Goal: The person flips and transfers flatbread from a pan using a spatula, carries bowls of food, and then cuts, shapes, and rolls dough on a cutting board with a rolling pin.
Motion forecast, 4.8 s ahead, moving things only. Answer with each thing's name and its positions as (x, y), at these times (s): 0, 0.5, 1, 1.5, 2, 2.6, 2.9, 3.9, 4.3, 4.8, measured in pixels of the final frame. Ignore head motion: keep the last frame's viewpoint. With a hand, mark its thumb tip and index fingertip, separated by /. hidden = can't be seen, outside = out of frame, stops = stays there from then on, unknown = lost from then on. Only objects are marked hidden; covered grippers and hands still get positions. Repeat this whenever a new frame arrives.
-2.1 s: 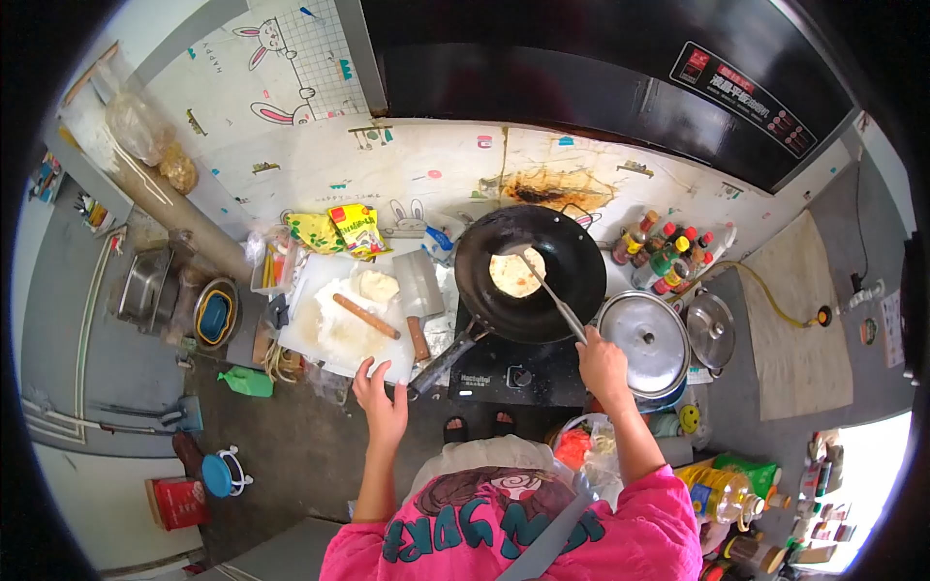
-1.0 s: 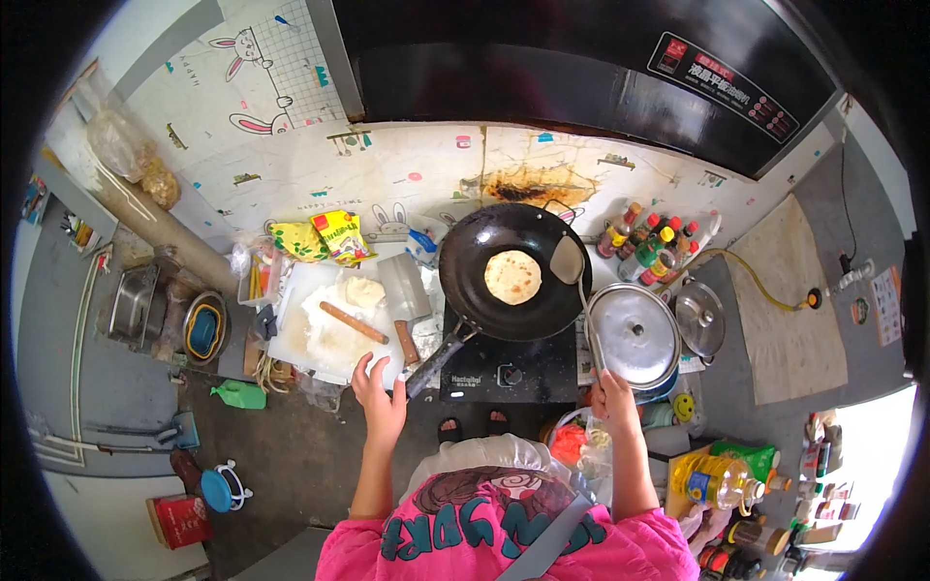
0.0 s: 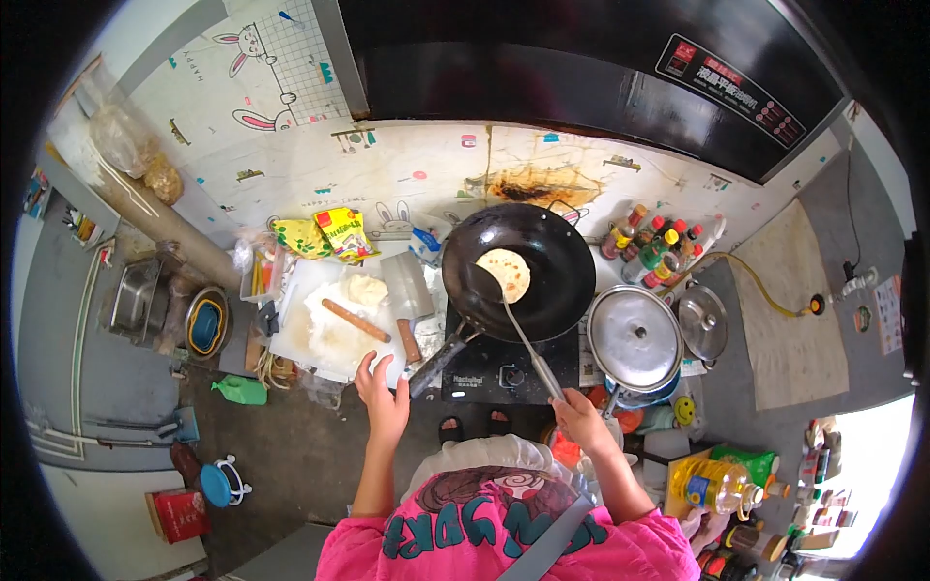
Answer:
long metal spatula: (520, 333) (571, 334) (559, 294) (527, 305) (587, 323) (582, 329) (569, 314) (576, 318) stops
left hand: (401, 380)/(390, 358) (407, 376)/(395, 353) (387, 391)/(373, 371) (392, 389)/(378, 368) (399, 381)/(388, 359) unknown
right hand: (555, 399)/(549, 403) (602, 410)/(604, 410) (580, 348)/(586, 349) (559, 360)/(564, 359) (591, 404)/(593, 409) (585, 398)/(584, 401) (578, 375)/(582, 382) (579, 384)/(579, 385) stops

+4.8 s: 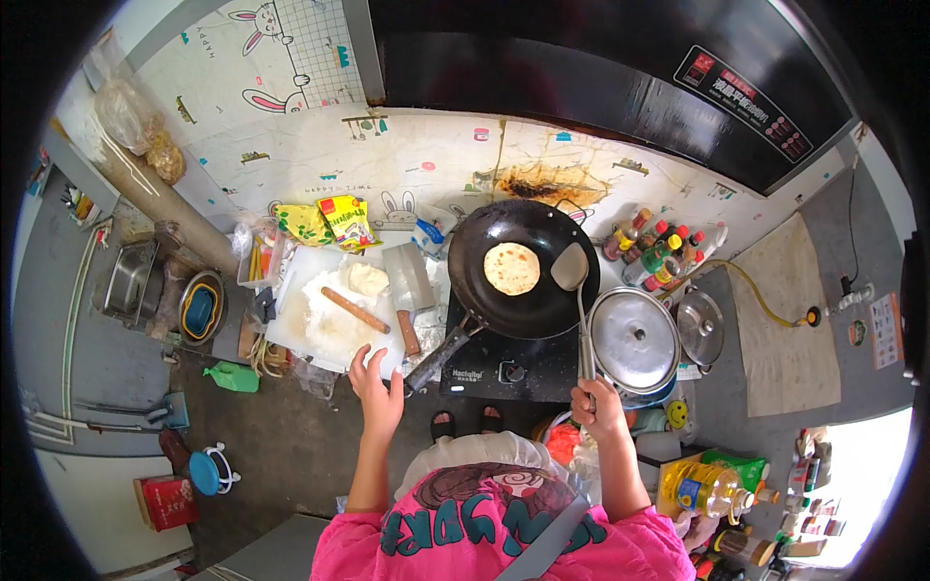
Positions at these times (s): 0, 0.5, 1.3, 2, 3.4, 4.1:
long metal spatula: (583, 315) (579, 316) (537, 323) (583, 334) (531, 325) (572, 303)
right hand: (583, 379)/(586, 385) (581, 378)/(586, 386) (559, 400)/(559, 405) (595, 402)/(599, 410) (563, 404)/(562, 409) (572, 378)/(577, 388)

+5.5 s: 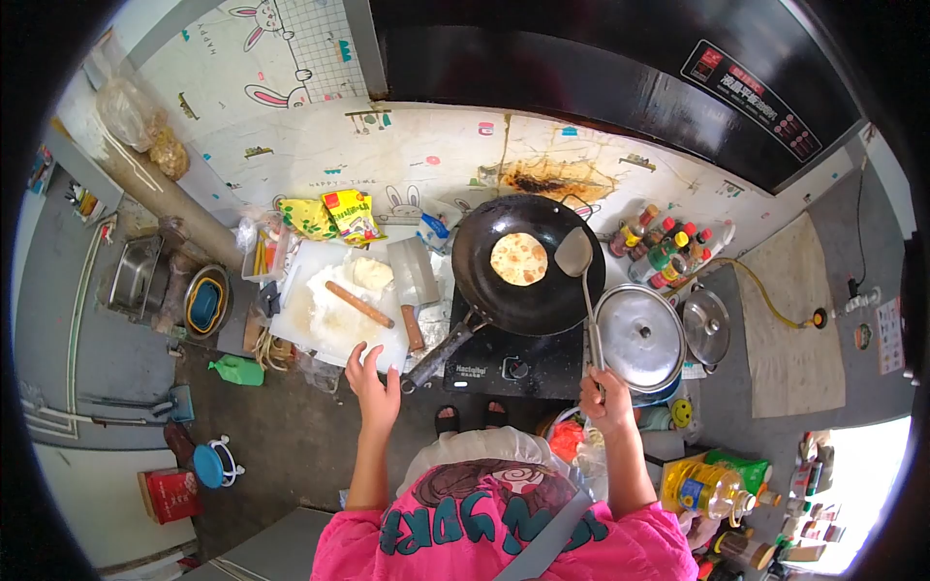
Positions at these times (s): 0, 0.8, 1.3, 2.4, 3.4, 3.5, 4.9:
long metal spatula: (589, 304) (555, 316) (584, 305) (541, 302) (566, 302) stops
large round flatbread: (519, 259) (519, 259) (519, 259) (505, 275) (523, 267) stops
left hand: (392, 369)/(380, 348) (395, 367)/(382, 347) (403, 370)/(391, 348) (413, 376)/(396, 353) (442, 381)/(437, 358) (463, 387)/(461, 362) (517, 391)/(507, 357)
right hand: (595, 367)/(594, 374) (580, 393)/(582, 399) (598, 359)/(599, 367) (554, 375)/(560, 391) (568, 371)/(584, 366) (569, 367)/(586, 363) (520, 394)/(533, 366)

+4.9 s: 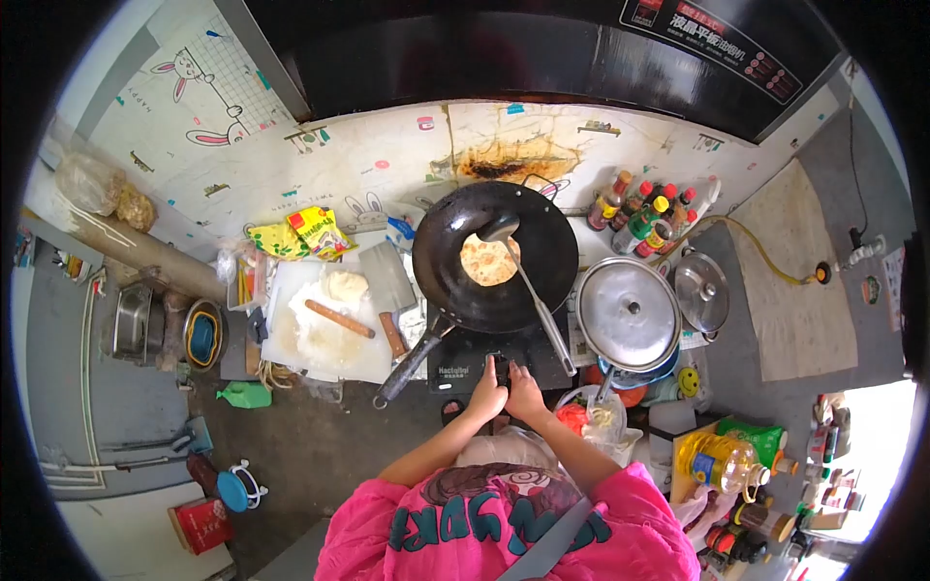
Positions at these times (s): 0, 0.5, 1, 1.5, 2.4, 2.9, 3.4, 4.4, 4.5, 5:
long metal spatula: (532, 292) (532, 292) (553, 300) (546, 296) (547, 286) (563, 311) (559, 312) (553, 294) (551, 299) (527, 297)
large round flatbread: (490, 259) (490, 259) (490, 259) (490, 259) (490, 259) (490, 259) (490, 259) (490, 259) (490, 259) (453, 258)
left hand: (500, 389)/(487, 354) (473, 386)/(470, 356) (416, 390)/(410, 360) unknown
right hand: (504, 391)/(515, 360) (553, 358)/(567, 330) (572, 364)/(568, 368) (564, 363)/(558, 370) (574, 365)/(572, 356) (591, 372)/(582, 370) (584, 368)/(571, 368) (572, 366)/(563, 362) (573, 369)/(564, 366) (570, 384)/(553, 379)

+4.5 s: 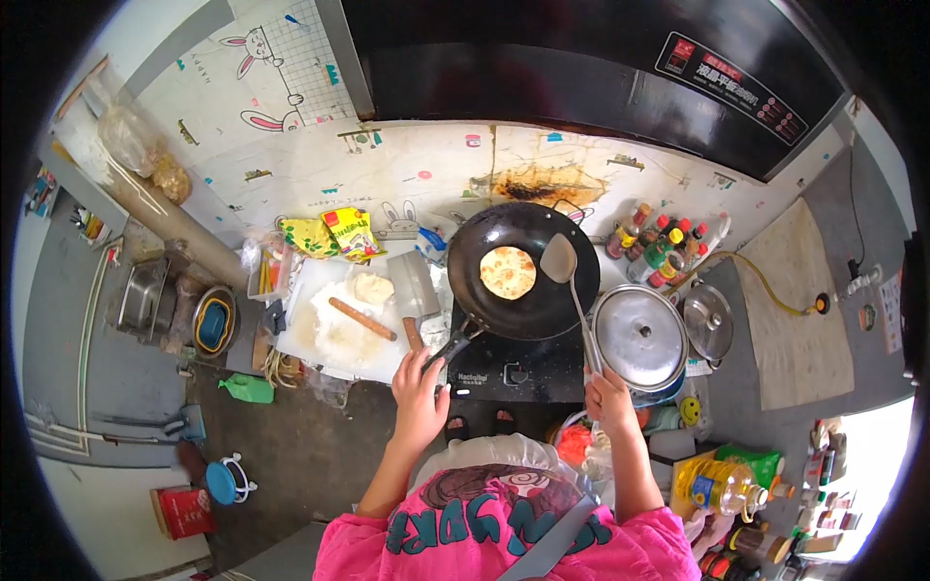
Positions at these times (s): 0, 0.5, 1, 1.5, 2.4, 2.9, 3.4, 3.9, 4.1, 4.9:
long metal spatula: (578, 308) (561, 301) (578, 312) (566, 316) (511, 317) (517, 321) (520, 324) (532, 344) (543, 396) outside
large round flatbread: (507, 272) (494, 262) (498, 279) (498, 279) (480, 265) (485, 271) (487, 273) (530, 267) (564, 306) outside
right hand: (594, 373)/(585, 371) (594, 383)/(578, 378) (601, 384)/(590, 381) (602, 373)/(584, 373) (557, 399)/(540, 395) (564, 394)/(543, 390) (573, 389)/(551, 387) (544, 445)/(523, 432) (521, 502)/(505, 484) outside

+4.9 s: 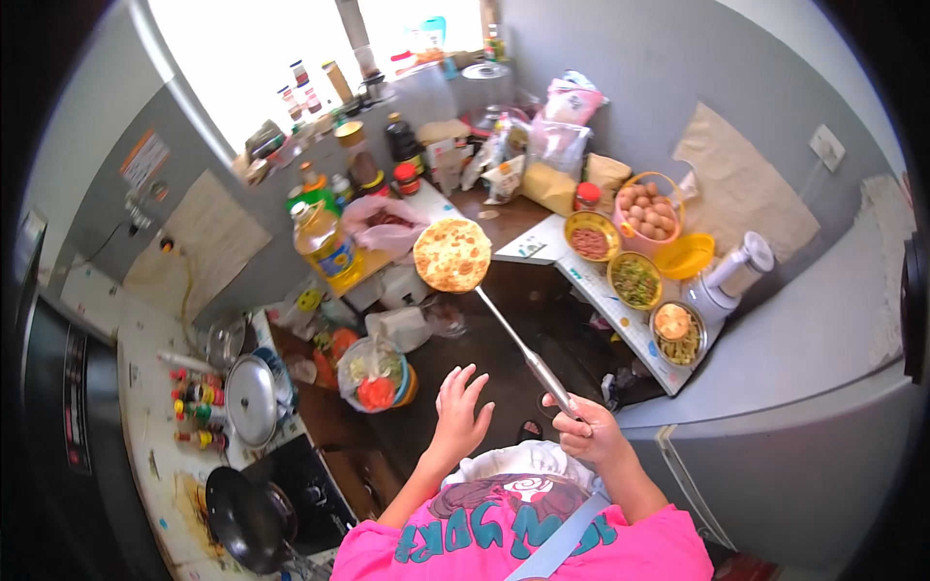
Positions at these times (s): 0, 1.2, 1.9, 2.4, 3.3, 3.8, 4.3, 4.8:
long metal spatula: (503, 321) (696, 360) (701, 374) (701, 376) (696, 365) (716, 361) (702, 354) (595, 288)
large round flatbread: (452, 256) (703, 325) (710, 342) (710, 347) (685, 334) (684, 325) stops
right hand: (574, 403)/(548, 402) (679, 420)/(673, 407) (676, 423)/(673, 411) (676, 423)/(672, 412) (676, 415)/(673, 405) (683, 402)/(682, 395) (674, 412)/(671, 410) (641, 382)/(633, 382)

